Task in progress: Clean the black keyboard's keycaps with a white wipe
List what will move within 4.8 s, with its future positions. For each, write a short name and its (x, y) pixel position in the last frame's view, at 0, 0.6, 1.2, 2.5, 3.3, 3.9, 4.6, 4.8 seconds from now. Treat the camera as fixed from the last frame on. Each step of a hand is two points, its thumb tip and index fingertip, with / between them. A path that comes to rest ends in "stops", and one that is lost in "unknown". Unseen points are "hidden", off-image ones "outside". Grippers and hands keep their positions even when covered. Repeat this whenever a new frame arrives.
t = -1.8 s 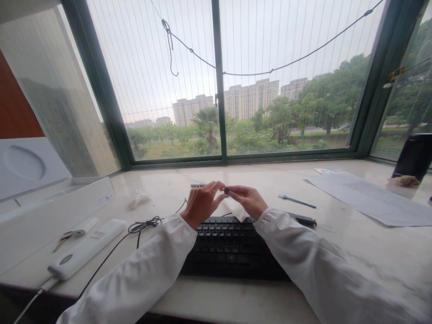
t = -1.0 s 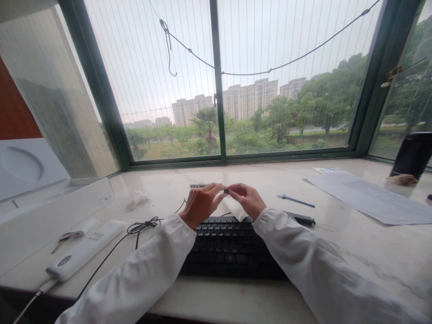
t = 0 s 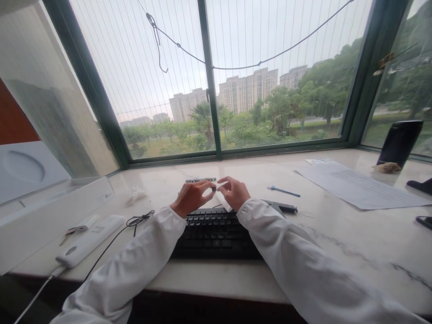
black keycap: (214, 189) (168, 217) (163, 224) (164, 225) (165, 225) hidden hidden hidden
left hand: (213, 192)/(215, 188) (167, 219)/(170, 216) (162, 227)/(166, 223) (162, 227)/(166, 222) (162, 227)/(167, 223) (155, 233)/(167, 224) (163, 225)/(165, 230) (161, 228)/(165, 232)
right hand: (221, 188)/(218, 184) (222, 191)/(217, 190) (222, 193)/(217, 194) stops

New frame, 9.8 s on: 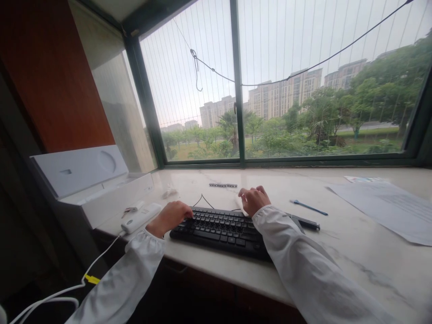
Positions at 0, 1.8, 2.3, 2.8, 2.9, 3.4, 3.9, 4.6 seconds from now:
black keycap: (211, 184) (219, 174) (234, 189) (234, 190) (234, 191) (236, 195) stops
left hand: (187, 212)/(191, 217) (222, 178)/(223, 176) (236, 192)/(236, 190) (236, 193)/(238, 190) (236, 194)/(238, 191) (237, 196)/(239, 194) stops

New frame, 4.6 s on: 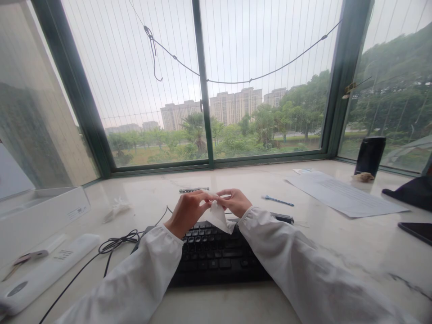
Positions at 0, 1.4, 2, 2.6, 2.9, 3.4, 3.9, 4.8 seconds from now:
white wipe: (216, 213) (218, 205) (217, 209) (217, 210) (216, 208) (216, 208) (221, 206) (217, 204)
black keycap: (211, 202) (213, 192) (207, 194) (211, 192) (208, 192) (208, 193) (209, 192) (189, 194)
left hand: (212, 202)/(215, 202) (214, 196)/(211, 190) (212, 197)/(207, 197) (212, 198)/(212, 191) (212, 197)/(210, 194) (211, 199)/(207, 197) (210, 198)/(208, 195) (191, 198)/(190, 195)
right hand: (210, 200)/(214, 198) (222, 189)/(217, 188) (213, 191)/(208, 191) (216, 193)/(211, 191) (213, 190)/(209, 191) (213, 191)/(211, 190) (215, 189)/(216, 187) (220, 201)/(217, 196)

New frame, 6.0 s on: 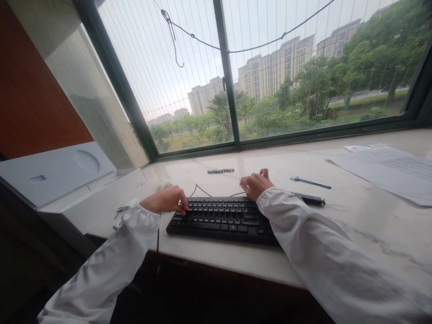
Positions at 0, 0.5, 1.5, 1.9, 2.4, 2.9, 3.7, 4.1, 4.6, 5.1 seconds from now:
white wipe: (239, 184) (239, 185) (238, 183) (239, 184) (249, 184) (250, 184) (243, 173) (240, 177) (237, 177) (237, 179)
black keycap: (209, 172) (209, 172) (209, 172) (209, 172) (209, 172) (208, 172) (230, 164) (235, 176) (233, 178) (236, 180)
left hand: (186, 214)/(189, 211) (179, 219)/(189, 211) (182, 212)/(186, 217) (176, 216)/(188, 212) (189, 171)/(194, 170) (209, 171)/(207, 168) (232, 167)/(232, 165) (235, 179)/(237, 176) (233, 180)/(236, 177) (233, 182)/(238, 178)
right hand: (243, 184)/(242, 189) (243, 185)/(242, 189) (244, 185)/(242, 189) (245, 182)/(243, 186) (261, 176)/(260, 179) (259, 181)/(261, 180) (246, 169)/(246, 171) (234, 174)/(239, 171) (231, 177)/(233, 180) (231, 179)/(237, 184)

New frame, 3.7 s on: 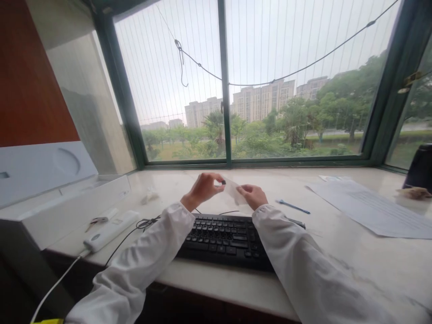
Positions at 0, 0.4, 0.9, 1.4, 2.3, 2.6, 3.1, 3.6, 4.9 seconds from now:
black keycap: (223, 182) (227, 194) (225, 196) (227, 198) (227, 193) stops
left hand: (224, 185)/(225, 183) (226, 197)/(228, 194) (225, 198)/(227, 195) (224, 200)/(229, 196) (224, 196)/(226, 195) (225, 198)/(227, 194) (227, 197)/(227, 191) (224, 196)/(227, 190) (226, 195)/(223, 192)
right hand: (237, 188)/(237, 189) (227, 192)/(231, 189) (223, 195)/(224, 197) (223, 196)/(227, 202) (225, 192)/(227, 199) (223, 194)/(224, 199) (230, 186)/(229, 194) unknown

